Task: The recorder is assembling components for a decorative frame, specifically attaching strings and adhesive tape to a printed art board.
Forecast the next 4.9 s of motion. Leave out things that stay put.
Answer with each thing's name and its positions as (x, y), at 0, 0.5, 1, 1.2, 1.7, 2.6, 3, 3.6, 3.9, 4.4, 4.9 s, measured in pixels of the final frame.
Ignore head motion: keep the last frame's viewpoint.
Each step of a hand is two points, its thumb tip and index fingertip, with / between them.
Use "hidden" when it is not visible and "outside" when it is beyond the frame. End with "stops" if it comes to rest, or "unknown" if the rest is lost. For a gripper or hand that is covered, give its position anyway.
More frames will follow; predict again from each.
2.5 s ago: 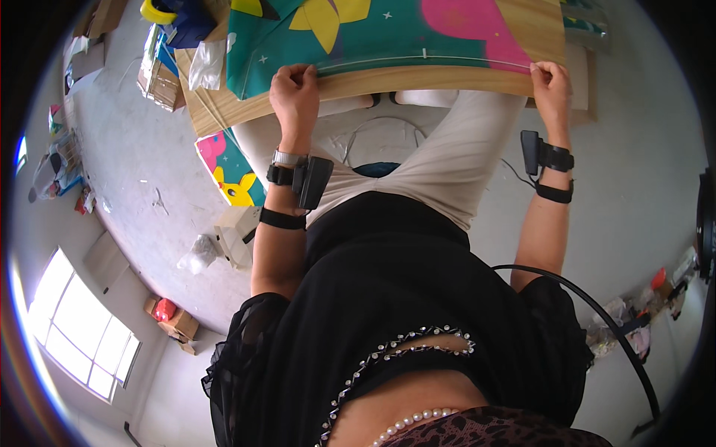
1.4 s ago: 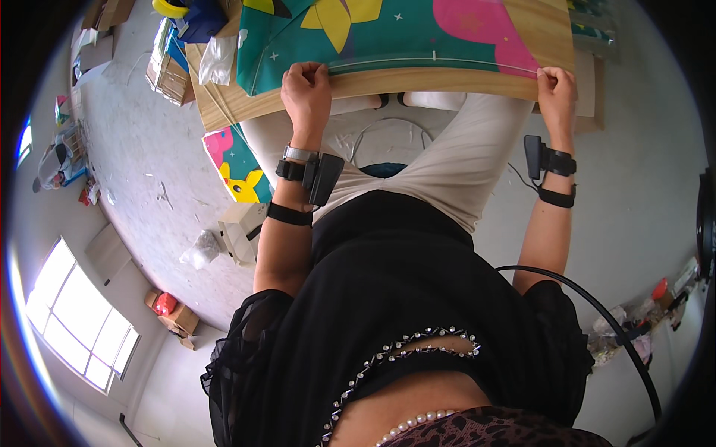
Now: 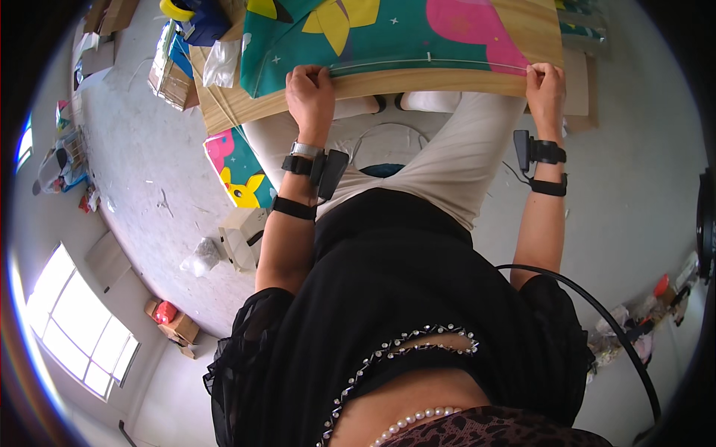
thin pale bamboo stick: (430, 59) (426, 65) (426, 67) (427, 67) (430, 68) (424, 70) (430, 61) (430, 68) (432, 68) (420, 72) (420, 72)
left hand: (325, 71)/(318, 73) (326, 69)/(319, 70) (328, 67)/(320, 69) (328, 67)/(321, 68) (328, 68)/(311, 62) (318, 72)/(307, 64) (338, 89)/(335, 63) (370, 105)/(359, 63) (368, 104)/(358, 63) stops
right hand: (529, 66)/(534, 68) (530, 65)/(536, 67) (530, 64)/(536, 66) (531, 64)/(537, 64) (530, 62)/(537, 60) (530, 63)/(538, 61) (531, 63)/(539, 61) (531, 65)/(538, 62) (543, 67)/(543, 62) (483, 77)/(501, 51) (381, 101)/(382, 60)

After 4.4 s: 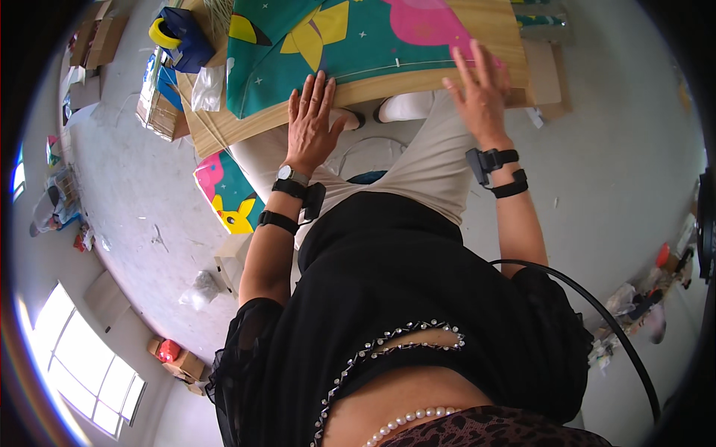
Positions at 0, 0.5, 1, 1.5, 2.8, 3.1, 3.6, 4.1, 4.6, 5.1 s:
right hand: (452, 75)/(464, 48) (360, 111)/(356, 73) (353, 113)/(340, 80) (378, 104)/(362, 75) (420, 95)/(401, 69) (428, 93)/(411, 67) unknown

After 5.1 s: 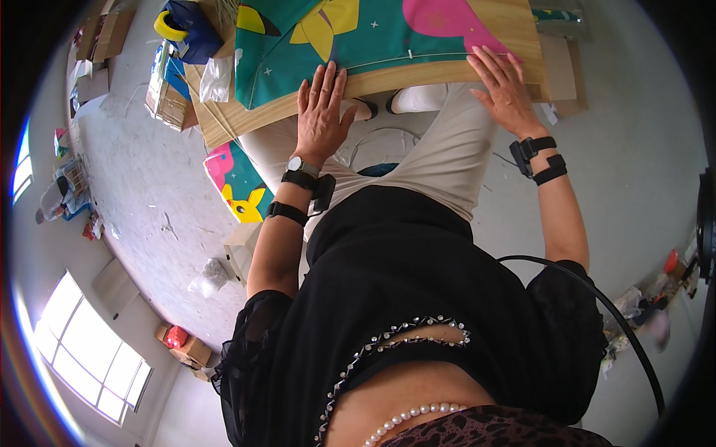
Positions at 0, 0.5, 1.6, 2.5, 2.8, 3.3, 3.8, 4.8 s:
right hand: (474, 89)/(470, 57) (511, 84)/(510, 57) (494, 86)/(490, 55) (498, 71)/(507, 44) (502, 76)/(517, 49) (445, 65)/(452, 28) (220, 41)/(218, 26) (202, 22)/(207, 26)

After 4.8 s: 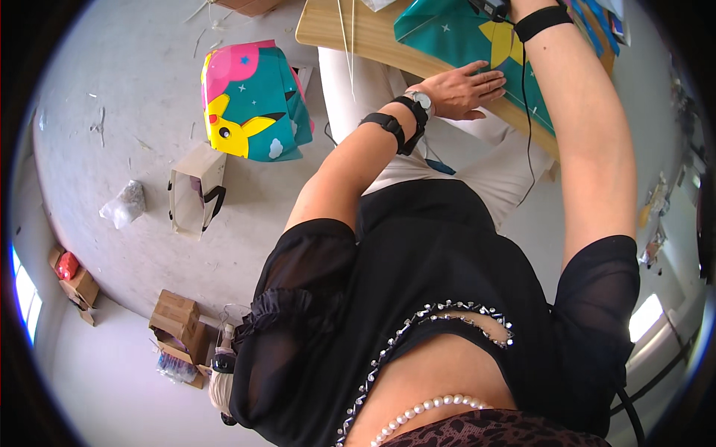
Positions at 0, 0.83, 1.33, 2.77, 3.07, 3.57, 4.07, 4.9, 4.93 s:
left hand: (483, 113)/(504, 89) (485, 116)/(502, 90) (482, 114)/(500, 90) (478, 115)/(479, 100) (479, 115)/(480, 100) (470, 110)/(464, 103) (464, 94)/(483, 84) (481, 114)/(495, 93) (479, 113)/(495, 91)

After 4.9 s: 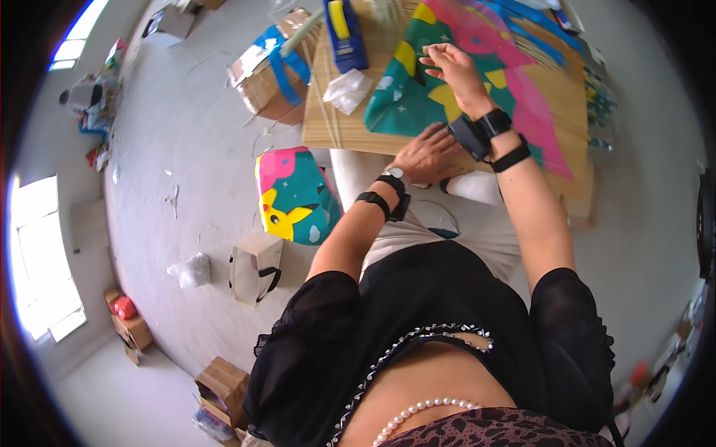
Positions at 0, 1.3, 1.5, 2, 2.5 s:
small piece of clear tape: (425, 49) (515, 147) stops
left hand: (457, 170)/(463, 145) (498, 188)/(506, 172) (499, 189)/(506, 173) (502, 186)/(507, 169) (498, 184)/(508, 165)
right hand: (431, 50)/(427, 51) (519, 146)/(511, 150) stops

